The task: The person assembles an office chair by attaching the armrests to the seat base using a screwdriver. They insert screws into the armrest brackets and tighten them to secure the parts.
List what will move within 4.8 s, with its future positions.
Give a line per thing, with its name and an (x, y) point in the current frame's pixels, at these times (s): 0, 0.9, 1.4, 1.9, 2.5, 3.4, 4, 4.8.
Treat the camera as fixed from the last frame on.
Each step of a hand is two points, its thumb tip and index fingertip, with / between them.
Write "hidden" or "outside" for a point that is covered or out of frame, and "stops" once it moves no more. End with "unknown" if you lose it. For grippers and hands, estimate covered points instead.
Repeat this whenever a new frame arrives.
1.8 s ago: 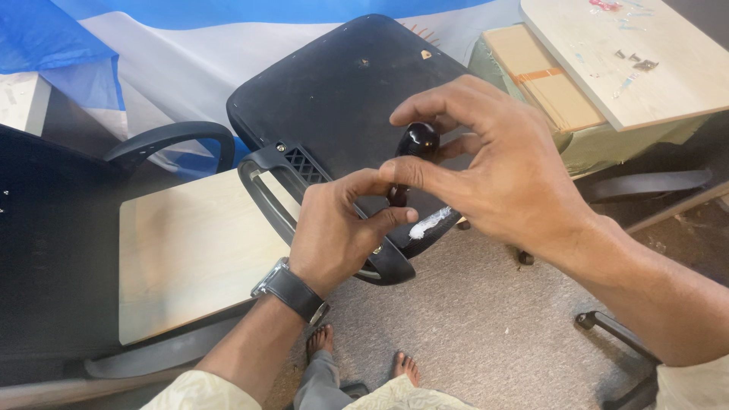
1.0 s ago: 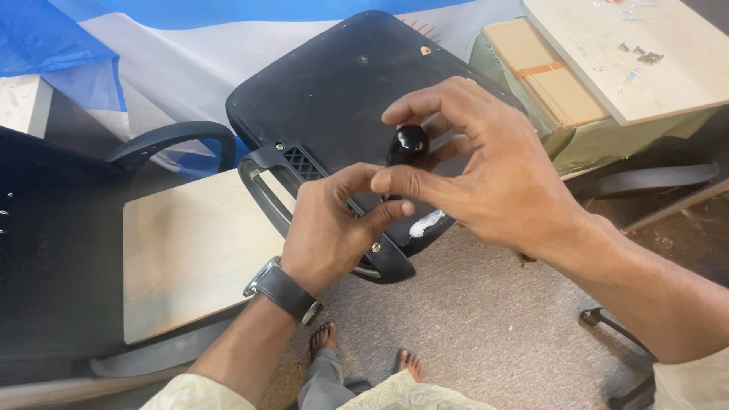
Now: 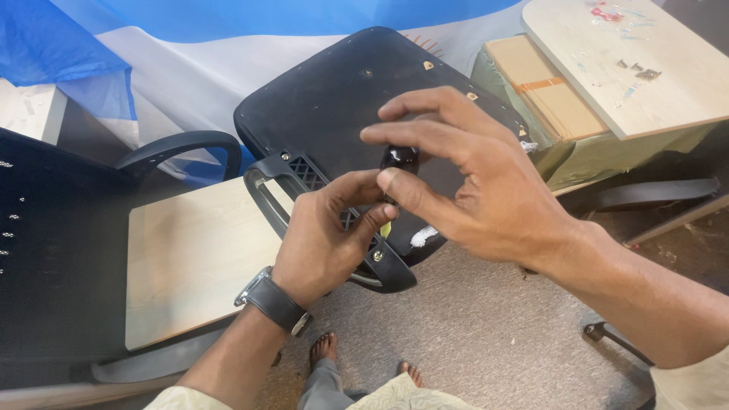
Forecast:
black-handled screwdriver: (395, 180) (388, 187) (388, 179) (380, 185) (385, 177) (393, 175) (389, 180) (388, 184)
left hand: (395, 211)/(392, 177) (392, 216)/(394, 177) (399, 221)/(380, 192) (389, 218)/(386, 186) (403, 224)/(382, 204) (395, 215)/(393, 194) (396, 217)/(396, 190) (408, 224)/(396, 184)
right hand: (389, 184)/(374, 140) (401, 178)/(364, 144) (372, 188)/(386, 143) (387, 181)/(366, 142) (366, 201)/(378, 139) (366, 199)/(385, 129) (391, 183)/(364, 136) (385, 197)/(371, 146)

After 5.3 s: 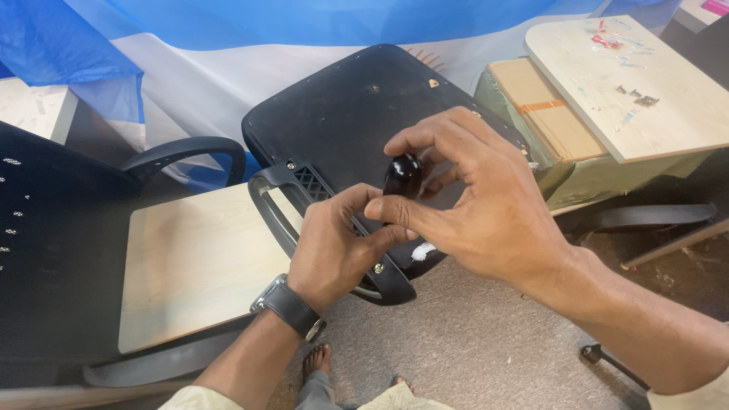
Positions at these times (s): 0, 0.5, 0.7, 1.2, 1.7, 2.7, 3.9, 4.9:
black-handled screwdriver: (398, 191) (392, 202) (392, 205) (413, 194) (412, 202) (434, 191) (418, 191) (401, 207)
left hand: (416, 236)/(400, 215) (408, 237)/(403, 200) (403, 242)/(397, 222) (385, 260)/(382, 214) (379, 283)/(376, 257) (388, 273)/(357, 270) (396, 270)/(362, 268) (397, 268)/(374, 285)
right hand: (373, 216)/(393, 151) (394, 209)/(370, 164) (395, 210)/(368, 163) (406, 210)/(405, 152) (402, 212)/(393, 164) (422, 190)/(431, 143) (410, 198)/(410, 142) (388, 222)/(374, 164)

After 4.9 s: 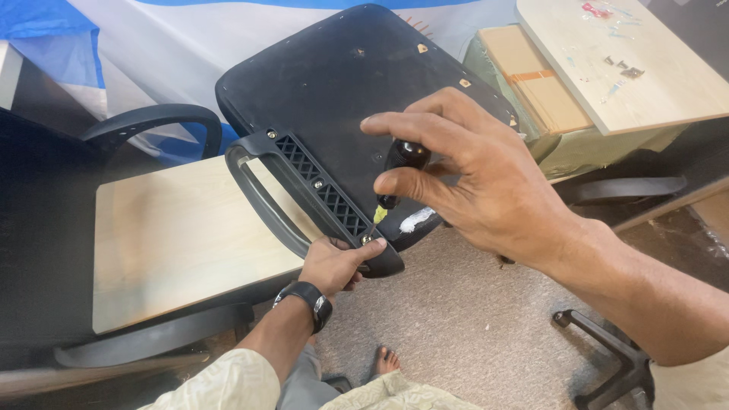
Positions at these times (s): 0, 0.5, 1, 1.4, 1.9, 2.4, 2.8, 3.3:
black-handled screwdriver: (398, 175) (391, 169) (398, 158) (394, 161) (389, 162) (389, 170) (388, 163) (389, 174)
left hand: (382, 243)/(359, 260) (380, 238)/(352, 251) (380, 232)/(341, 239) (384, 243)/(346, 242) (376, 232)/(328, 239) (375, 236)/(354, 234) stops
right hand: (383, 192)/(368, 127) (393, 171)/(368, 119) (403, 157)/(385, 106) (390, 161)/(376, 118) (383, 157)/(370, 113) (380, 177)/(370, 122) (398, 164)/(380, 115) (386, 174)/(372, 127)

